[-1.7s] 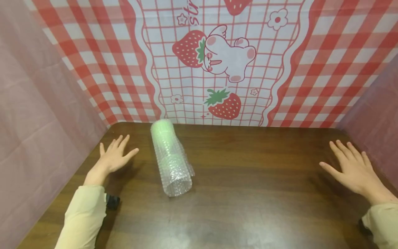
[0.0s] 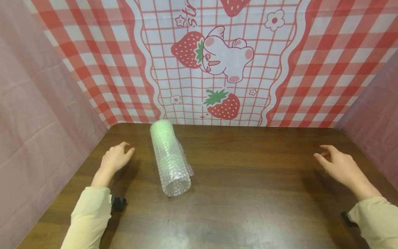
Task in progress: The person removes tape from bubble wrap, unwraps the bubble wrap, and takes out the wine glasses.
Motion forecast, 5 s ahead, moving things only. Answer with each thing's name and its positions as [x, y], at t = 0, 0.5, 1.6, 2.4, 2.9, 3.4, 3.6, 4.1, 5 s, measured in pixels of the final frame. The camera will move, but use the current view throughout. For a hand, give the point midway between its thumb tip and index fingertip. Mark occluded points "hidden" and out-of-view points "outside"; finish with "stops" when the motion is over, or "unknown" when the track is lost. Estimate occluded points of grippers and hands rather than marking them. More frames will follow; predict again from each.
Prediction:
left hand: [137, 145] [140, 145] [149, 147] [153, 146] [152, 142] [150, 138] stops
right hand: [319, 149] [310, 148] [284, 148] [268, 146] [258, 143] [243, 142] [236, 141] [231, 141] [217, 142]

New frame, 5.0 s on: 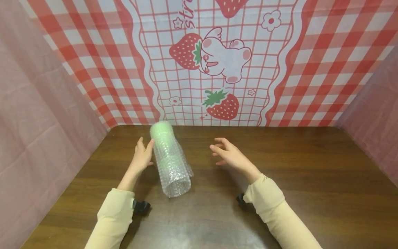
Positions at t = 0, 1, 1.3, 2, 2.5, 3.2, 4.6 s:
clear bubble wrap: [170, 161] [170, 161] [170, 161] [171, 161] [171, 161] [173, 161] [182, 163]
green wine glass: [165, 144] [165, 144] [165, 144] [166, 144] [167, 144] [169, 144] [180, 145]
left hand: [151, 137] [155, 138] [156, 139] [159, 140] [161, 142] [165, 143] [176, 143]
right hand: [216, 143] [202, 148] [197, 151] [188, 158] [188, 159] [189, 160] [196, 158]

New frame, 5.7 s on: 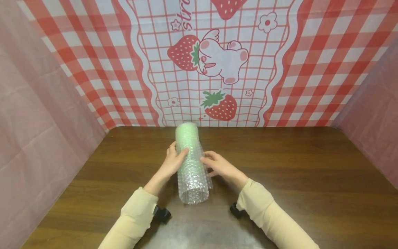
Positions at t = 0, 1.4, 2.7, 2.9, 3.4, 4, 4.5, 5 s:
clear bubble wrap: [191, 165] [198, 169] [205, 173] [205, 174] [207, 177] [212, 180] [214, 181] [217, 182]
green wine glass: [189, 147] [196, 148] [204, 153] [205, 153] [207, 155] [211, 157] [213, 158] [216, 159]
left hand: [186, 144] [193, 147] [200, 150] [200, 151] [203, 153] [207, 155] [210, 156] [211, 158]
right hand: [205, 156] [212, 156] [219, 158] [219, 159] [222, 159] [226, 161] [229, 161] [234, 160]

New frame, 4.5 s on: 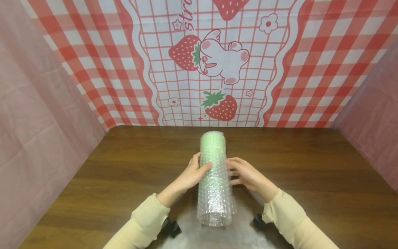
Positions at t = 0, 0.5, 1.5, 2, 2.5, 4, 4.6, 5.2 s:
clear bubble wrap: [214, 181] [217, 182] [214, 183] [213, 183] [215, 184] [222, 192] stops
green wine glass: [213, 158] [216, 159] [214, 160] [214, 160] [215, 161] [222, 169] stops
left hand: [210, 156] [211, 157] [205, 159] [206, 158] [208, 160] [214, 170] [212, 170] [209, 159]
right hand: [229, 161] [234, 160] [232, 162] [229, 164] [230, 163] [237, 167] [234, 167] [233, 166]

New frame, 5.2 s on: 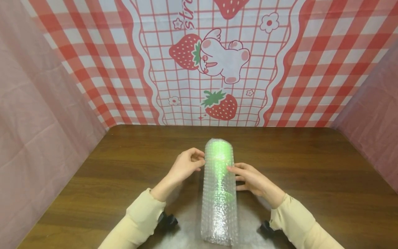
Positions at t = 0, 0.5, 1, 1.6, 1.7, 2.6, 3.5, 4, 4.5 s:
left hand: [209, 158] [218, 155] [227, 160] [224, 158] [223, 157] [210, 148] [214, 139] [214, 141] [215, 142]
right hand: [234, 166] [232, 167] [231, 167] [231, 168] [231, 168] [231, 169] [232, 169] [233, 165] [229, 144]

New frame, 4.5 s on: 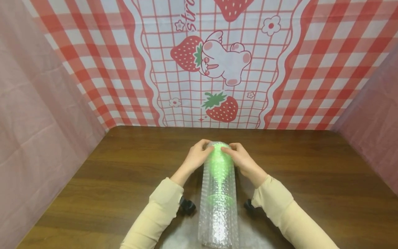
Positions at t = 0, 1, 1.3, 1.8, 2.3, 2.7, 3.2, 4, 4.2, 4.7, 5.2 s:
clear bubble wrap: [219, 195] [220, 195] [222, 195] [223, 196] [224, 196] [225, 196] [225, 196] [224, 197] [225, 197] stops

